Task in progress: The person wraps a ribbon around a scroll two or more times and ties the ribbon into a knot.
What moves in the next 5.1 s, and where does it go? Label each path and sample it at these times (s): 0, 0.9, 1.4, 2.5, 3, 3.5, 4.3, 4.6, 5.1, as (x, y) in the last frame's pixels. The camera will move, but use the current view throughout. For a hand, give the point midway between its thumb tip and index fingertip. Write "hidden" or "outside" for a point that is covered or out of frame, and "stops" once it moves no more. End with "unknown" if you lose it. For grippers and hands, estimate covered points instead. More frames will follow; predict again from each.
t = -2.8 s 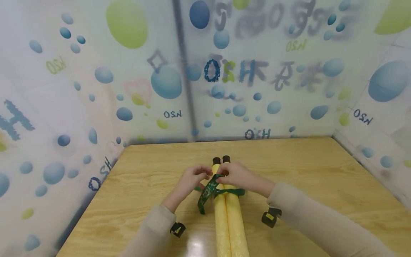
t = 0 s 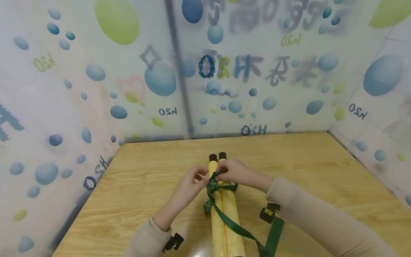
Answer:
green ribbon: (213, 187) (214, 190) (212, 191) (215, 193) (215, 194) (215, 194) (217, 200) stops
left hand: (208, 176) (208, 183) (205, 183) (209, 184) (210, 185) (207, 185) (202, 209) (204, 208) (200, 213)
right hand: (213, 178) (232, 226) (242, 217) (273, 213) (291, 229) (293, 208) (298, 220) (296, 218) (297, 217)

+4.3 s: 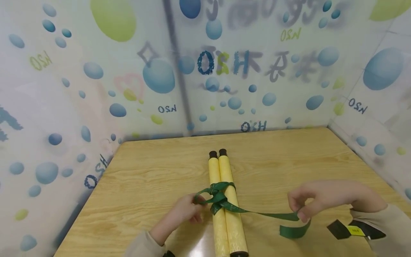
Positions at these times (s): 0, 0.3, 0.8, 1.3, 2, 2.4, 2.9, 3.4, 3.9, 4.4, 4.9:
green ribbon: (218, 196) (217, 197) (216, 198) (221, 197) (215, 195) (214, 197) (227, 200) (227, 202) (226, 198) stops
left hand: (204, 205) (205, 204) (201, 209) (195, 196) (197, 195) (200, 194) (220, 202) (218, 200) (218, 196) stops
right hand: (299, 215) (297, 212) (297, 212) (295, 210) (301, 213) (297, 212) (288, 205) (229, 191) (219, 186) stops

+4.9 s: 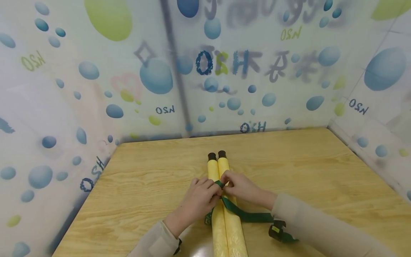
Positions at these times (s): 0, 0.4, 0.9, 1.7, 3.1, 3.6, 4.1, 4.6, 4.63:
green ribbon: (225, 201) (224, 199) (224, 200) (229, 198) (226, 191) (224, 188) stops
left hand: (217, 197) (215, 197) (215, 197) (218, 182) (217, 181) (217, 179) (212, 184) stops

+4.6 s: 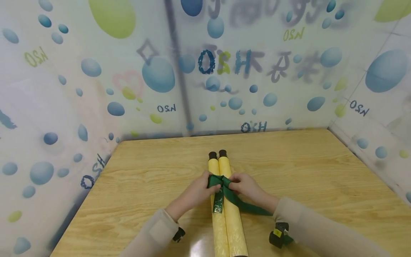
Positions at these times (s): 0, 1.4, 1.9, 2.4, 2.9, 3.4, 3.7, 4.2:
left hand: (213, 184) (213, 201) (211, 201) (206, 198) (207, 189) (197, 186) (193, 194) (190, 196)
right hand: (224, 186) (229, 176) (230, 173) (228, 179) (239, 173) (242, 176) (247, 182) (253, 187)

